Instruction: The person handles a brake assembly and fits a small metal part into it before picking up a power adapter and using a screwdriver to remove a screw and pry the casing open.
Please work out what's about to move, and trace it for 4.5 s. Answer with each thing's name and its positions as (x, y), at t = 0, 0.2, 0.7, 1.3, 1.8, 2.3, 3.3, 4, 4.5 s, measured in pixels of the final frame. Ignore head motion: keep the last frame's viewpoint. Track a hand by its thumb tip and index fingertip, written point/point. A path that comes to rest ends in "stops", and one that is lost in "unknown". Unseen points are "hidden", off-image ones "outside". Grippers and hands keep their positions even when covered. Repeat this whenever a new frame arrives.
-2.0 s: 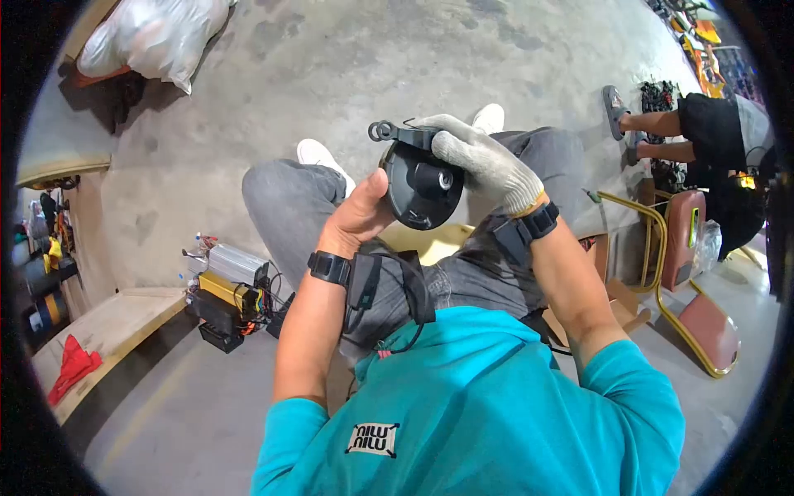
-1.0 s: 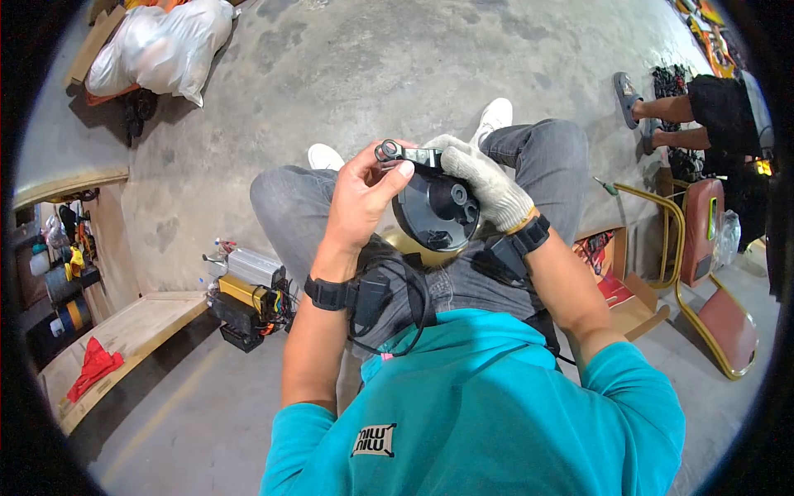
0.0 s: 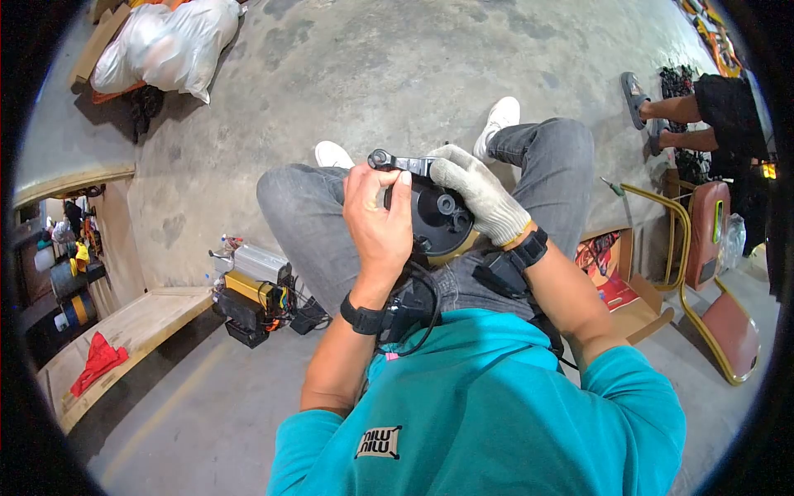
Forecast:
round black brake assembly: (438, 215) (438, 216) (438, 217) (432, 200) (430, 197) (432, 196) (442, 217) (426, 197) (421, 192)
left hand: (405, 172)/(396, 180) (405, 179)/(399, 185) (404, 186)/(396, 183) (382, 181)/(378, 175) (405, 189)/(412, 184) (379, 184)/(407, 181) (385, 178)/(426, 193) (375, 179)/(401, 172) (378, 170)/(401, 168)
right hand: (431, 168)/(424, 167) (432, 171)/(423, 169) (428, 172)/(422, 170) (433, 161)/(426, 159) (438, 149)/(425, 155) (442, 138)/(427, 154) (430, 173)/(433, 182) (419, 151)/(420, 162) (417, 146)/(418, 156)

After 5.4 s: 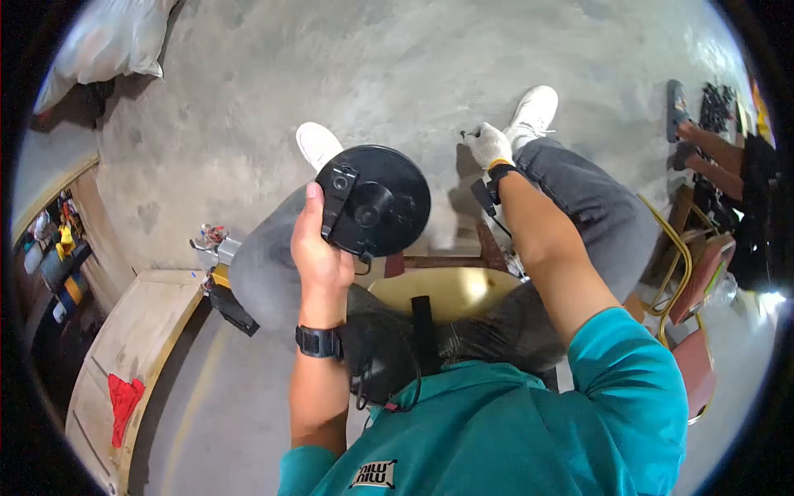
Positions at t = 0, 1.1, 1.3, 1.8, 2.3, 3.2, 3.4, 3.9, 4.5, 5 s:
round black brake assembly: (373, 201) (390, 244) (400, 280) (422, 351) (425, 364) (428, 371) (434, 385) (436, 377) (448, 370) (457, 360)
small metal pin: (469, 134) (504, 167) (443, 335) (445, 370) (449, 381) hidden hidden hidden hidden hidden
left hand: (305, 186)/(338, 174) (318, 233)/(355, 202) (322, 272)/(364, 239) (343, 334)/(384, 297) (362, 349)/(389, 338) (420, 389)/(389, 356) (428, 403)/(395, 370) (402, 376)/(408, 343) (397, 330)/(428, 320) (383, 311)/(430, 313)
right hand: (467, 136)/(474, 135) (531, 181)/(518, 136) (467, 326)/(471, 305) (459, 364)/(472, 349) (459, 382)/(476, 359) (480, 382)/(481, 347) (487, 396)/(487, 362) (480, 379)/(498, 363) (464, 396)/(458, 343) (463, 386)/(457, 336)

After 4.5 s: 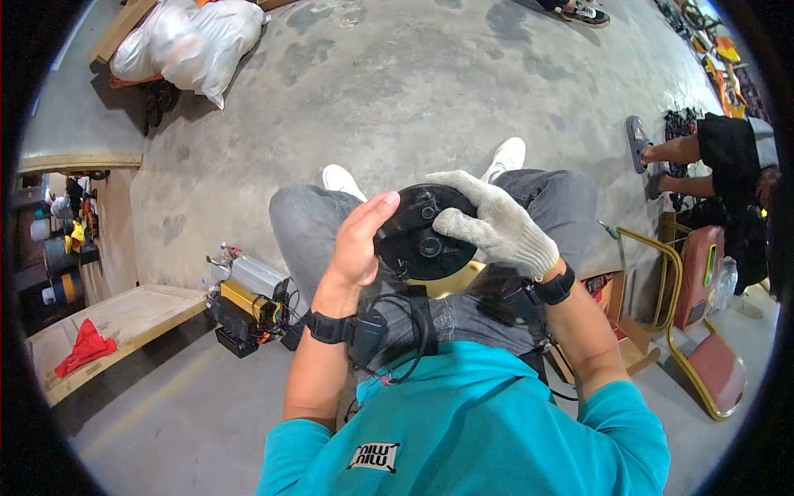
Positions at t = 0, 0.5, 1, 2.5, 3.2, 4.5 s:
round black brake assembly: (426, 233) (436, 245) (435, 253) (298, 240) (327, 333) (370, 320)
left hand: (387, 194)/(410, 196) (379, 196)/(414, 218) (359, 183)/(411, 209) (281, 258)/(293, 238) (325, 334)/(329, 340) (373, 327)/(373, 330)
right hand: (436, 224)/(428, 187) (438, 239)/(429, 197) (434, 247)/(425, 217) (442, 160)/(419, 176) (451, 193)/(453, 203) (494, 223)/(490, 213)

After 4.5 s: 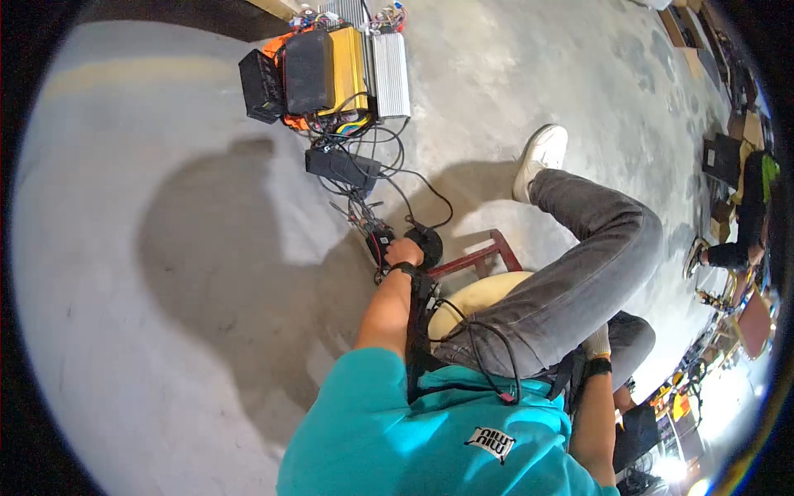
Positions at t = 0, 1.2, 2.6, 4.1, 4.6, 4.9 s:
black power adapter with cables: (341, 167) (339, 166) (398, 197) (721, 353) (667, 367) (671, 383)
left hand: (411, 250)/(402, 247) (363, 154)/(364, 179) (368, 229)/(299, 207) (722, 353)/(718, 319) (639, 333)/(630, 318) (644, 361)/(648, 330)
right hand: (575, 322)/(577, 311) (582, 330)/(584, 320) (614, 284)/(604, 277) (657, 349)/(653, 333) (656, 359)/(658, 324) (646, 367)/(658, 336)

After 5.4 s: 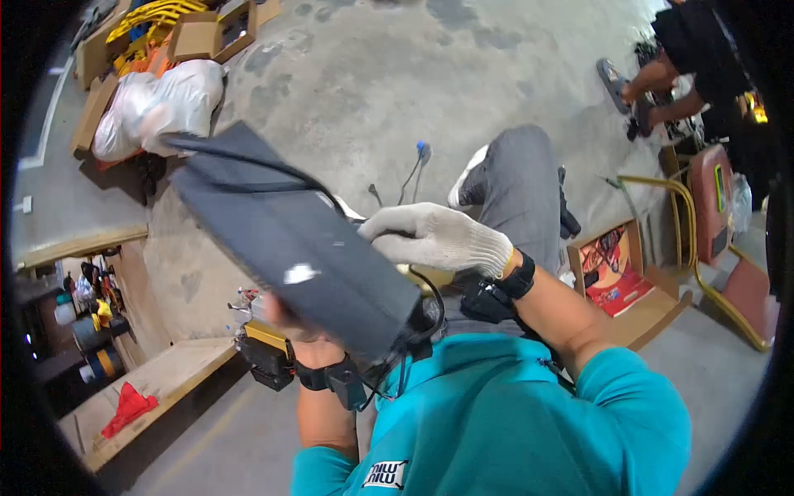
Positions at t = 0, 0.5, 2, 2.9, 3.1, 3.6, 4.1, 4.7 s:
black power adapter with cables: (298, 242) (365, 194) (389, 199) (378, 220) (360, 217) (364, 217) (363, 205) (359, 188)
left hand: (253, 302)/(294, 231) (348, 207)/(361, 191) (385, 226)/(404, 219) (332, 222)/(350, 213) (341, 218)/(351, 208) (352, 210)/(353, 210) (357, 191)/(350, 201) (353, 178)/(344, 184)
right hand: (378, 242)/(362, 230) (416, 221)/(405, 234) (406, 213)/(386, 219) (415, 248)/(398, 241) (454, 214)/(457, 200) (572, 225)/(572, 228) (556, 235)/(558, 233) (545, 244)/(550, 242)

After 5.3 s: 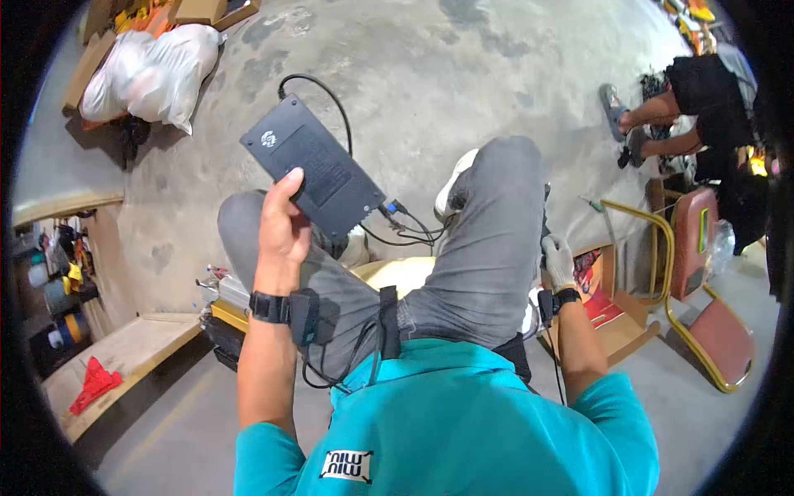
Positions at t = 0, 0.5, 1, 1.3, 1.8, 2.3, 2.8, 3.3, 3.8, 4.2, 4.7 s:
black power adapter with cables: (313, 167) (315, 172) (328, 175) (338, 176) (362, 184) (369, 187) (370, 196) (374, 197) (385, 195) (391, 199) (391, 200)
red and black screwdriver: (546, 232) (639, 159) (418, 119) (410, 135) (413, 146) (405, 148) (405, 158) (409, 160) (426, 160) (459, 142) (465, 146)
left hand: (292, 173)/(304, 162) (294, 173)/(311, 154) (311, 172)/(324, 158) (325, 171)/(334, 160) (353, 184)/(362, 167) (345, 167)/(366, 160) (362, 190)/(370, 168) (369, 188)/(378, 178) (386, 185)/(389, 173) (393, 189)/(395, 175) (394, 191)/(396, 177)
right hand: (546, 239)/(546, 239) (649, 192)/(657, 179) (446, 142)/(419, 152) (406, 172)/(399, 161) (387, 172)/(387, 157) (385, 180)/(384, 143) (387, 188)/(385, 154) (390, 185)/(389, 167) (420, 195)/(421, 177) (466, 182)/(478, 146) (479, 157)/(500, 132)

